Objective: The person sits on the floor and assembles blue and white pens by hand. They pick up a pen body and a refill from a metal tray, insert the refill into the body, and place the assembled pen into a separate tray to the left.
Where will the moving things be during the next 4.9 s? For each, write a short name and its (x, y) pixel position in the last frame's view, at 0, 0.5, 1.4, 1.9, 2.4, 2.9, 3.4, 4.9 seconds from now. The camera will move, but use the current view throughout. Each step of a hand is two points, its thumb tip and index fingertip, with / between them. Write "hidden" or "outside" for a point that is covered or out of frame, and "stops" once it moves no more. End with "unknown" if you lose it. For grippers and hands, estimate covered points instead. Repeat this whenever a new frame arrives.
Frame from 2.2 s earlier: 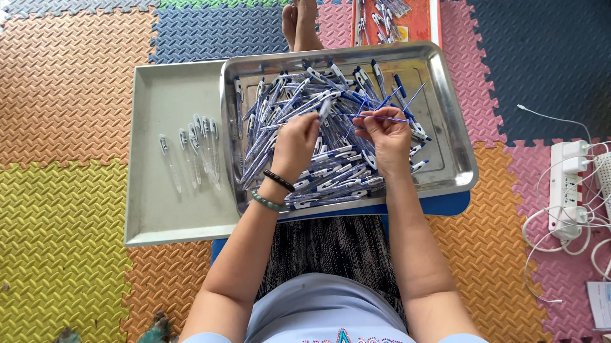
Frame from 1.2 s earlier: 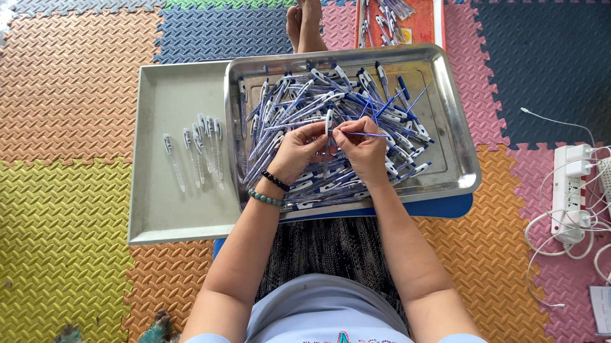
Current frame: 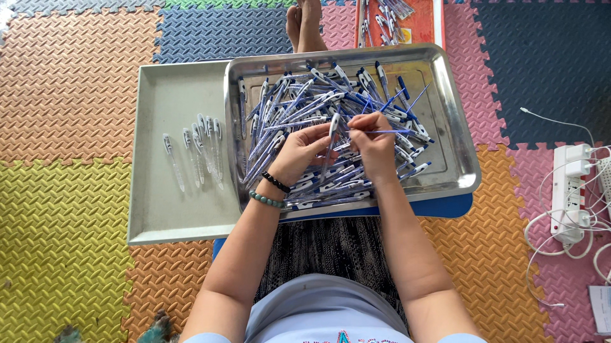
clear pen body with white clip: (329, 143) (338, 147) (318, 150) (317, 148) (324, 143) (292, 127) (203, 145) (200, 146)
thin blue refill: (381, 132) (385, 122) (404, 120) (381, 128) (376, 132) (398, 126) (412, 121) (435, 170)
left hand: (333, 138)/(336, 124) (339, 147)/(344, 132) (327, 141)/(338, 131) (326, 139)/(337, 131) (335, 142)/(335, 141) (301, 141)/(307, 118) (212, 160)/(205, 135) (304, 223)/(308, 225)
right hand: (349, 128)/(356, 127) (356, 116)/(353, 121) (372, 110)/(369, 107) (348, 126)/(343, 132) (341, 127)/(341, 132) (367, 118)/(370, 117) (387, 122)/(393, 116) (414, 167)/(415, 164)

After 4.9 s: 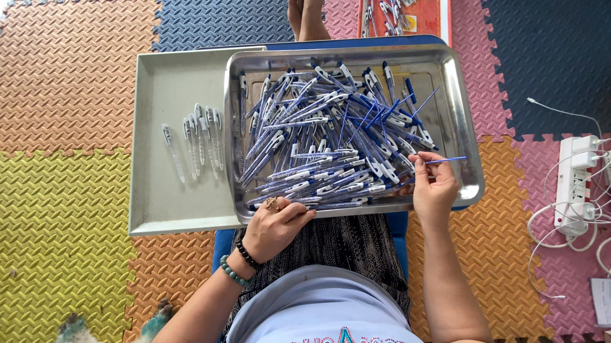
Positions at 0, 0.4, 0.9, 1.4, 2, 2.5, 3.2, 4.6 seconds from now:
pile of blue and white pens: (334, 135) (334, 135) (334, 135) (334, 135) (334, 133) (337, 120) (339, 111) (341, 110)
thin blue refill: (439, 161) (439, 157) (373, 118) (395, 105) (338, 181) (352, 143) (397, 153) (462, 134)
clear pen body with white clip: (324, 154) (324, 154) (331, 151) (315, 122) (324, 133) hidden hidden hidden
left hand: (305, 215)/(309, 217) (312, 212)/(313, 202) (332, 155)/(328, 152) (309, 121)/(316, 111) (322, 168)/(323, 148) (317, 174)/(327, 133) (327, 160)/(336, 113) (381, 170)/(383, 173)
right hand: (418, 158)/(418, 155) (406, 154)/(410, 156) (351, 122)/(355, 120) (375, 98)/(374, 101) (322, 200)/(322, 196) (332, 162)/(333, 158) (376, 169)/(377, 166) (441, 131)/(440, 133)

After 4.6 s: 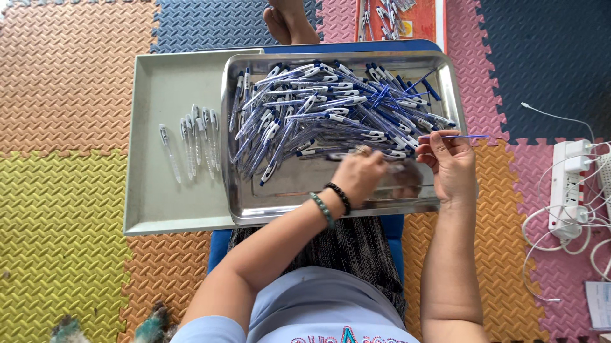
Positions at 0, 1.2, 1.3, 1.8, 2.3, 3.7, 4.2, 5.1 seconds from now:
thin blue refill: (455, 136) (358, 135) (358, 136) (357, 136) (360, 137) (403, 129) (410, 131) (414, 132)
clear pen body with white clip: hidden (322, 148) (323, 149) (323, 151) (326, 152) (323, 175) (319, 184) (306, 143)
blue refill with plunger: hidden hidden hidden hidden hidden (340, 134) (352, 137) (337, 162)
left hand: (377, 172)/(379, 175) (323, 145)/(320, 124) (324, 146)/(320, 123) (326, 148)/(321, 123) (328, 150)/(325, 127) (326, 167)/(338, 137) (322, 174)/(341, 151) (314, 139)/(308, 111)
right hand: (435, 133)/(435, 135) (327, 135)/(339, 134) (326, 136)/(338, 135) (325, 137)/(337, 137) (331, 138)/(341, 138) (367, 114)/(376, 110) (390, 110)/(379, 120) (386, 110)/(387, 114)

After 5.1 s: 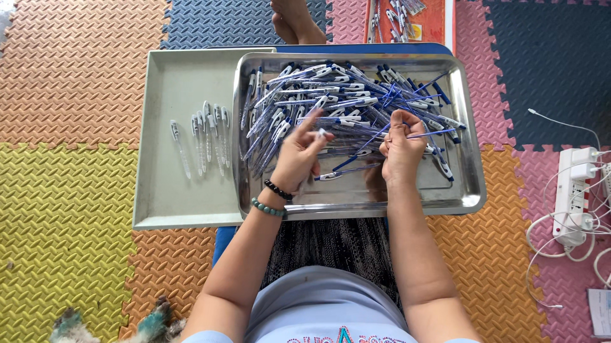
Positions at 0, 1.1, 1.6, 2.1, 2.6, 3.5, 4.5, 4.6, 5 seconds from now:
thin blue refill: (425, 134) (403, 119) (381, 131) (375, 134) (371, 135) (369, 139) (374, 132) (374, 132) (380, 130)
clear pen body with white clip: (318, 141) (206, 158) stops
clear pen body with white clip: (346, 171) (344, 173) (341, 146) (339, 151) (338, 153) (339, 155) (342, 163) stops
left hand: (325, 138)/(320, 110) (332, 191)/(326, 176) (332, 124)/(334, 115) (343, 154)/(339, 120) (341, 152)/(336, 121) (343, 152)/(338, 123) (347, 163)/(352, 136) (346, 166)/(354, 138) (345, 169)/(354, 141)
right hand: (397, 111)/(397, 116) (379, 118)/(381, 120) (351, 129)/(355, 129) (350, 133)/(356, 131) (345, 138)/(351, 136) (342, 139)/(349, 138) (356, 127)/(358, 132) (355, 127)/(357, 132) (363, 123)/(374, 107)

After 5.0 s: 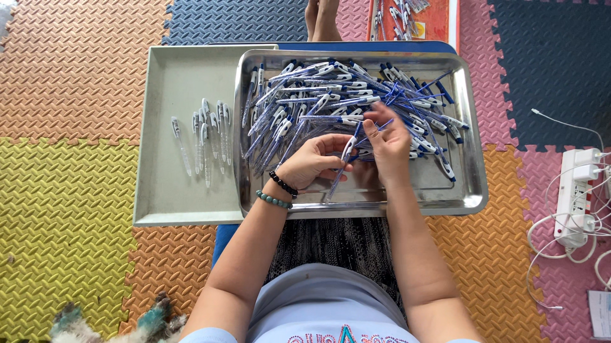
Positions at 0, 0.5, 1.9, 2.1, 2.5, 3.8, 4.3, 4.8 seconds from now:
clear pen body with white clip: (343, 165) (343, 166) (333, 181) (329, 184) (312, 179) (209, 128) (215, 142) (215, 142)
thin blue refill: hidden hidden (372, 134) (373, 136) (378, 144) (379, 131) (384, 119) (392, 121)
clear pen body with white clip: hidden hidden hidden hidden hidden (287, 154) (288, 153) (326, 145)
blue pen plunger: (358, 130) hidden (357, 192) stops
left hand: (346, 167)/(355, 139) (347, 168)/(357, 140) (339, 170)/(357, 148) (341, 165)/(353, 157) (330, 160)/(341, 145) (244, 119)/(240, 112) (287, 165)/(278, 156) (300, 143)/(312, 131)
right hand: (364, 121)/(375, 105) (358, 125)/(363, 135) (393, 115)/(395, 113) (402, 114)/(404, 112) (394, 114)/(396, 110) (391, 113)/(378, 118) (369, 121)/(370, 112) (389, 116)/(390, 115)

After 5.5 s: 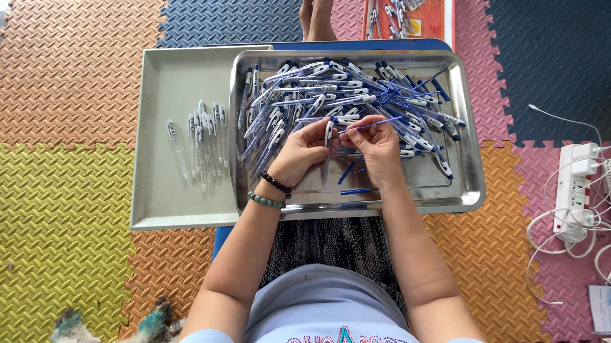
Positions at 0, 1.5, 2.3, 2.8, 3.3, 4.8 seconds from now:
thin blue refill: (372, 125) (361, 131) (373, 122) (375, 121) (382, 120) (381, 125)
clear pen body with white clip: (327, 149) (333, 151) (338, 161) stops
left hand: (333, 151)/(333, 118) (337, 148)/(330, 117) (344, 162)/(348, 136) (343, 164)/(349, 140) (344, 167)/(351, 145) (339, 166)/(347, 140)
right hand: (350, 128)/(360, 123) (338, 136)/(348, 133) (354, 124)/(352, 130) (355, 125)/(350, 130) (363, 122)/(353, 121) (355, 127)/(349, 126)

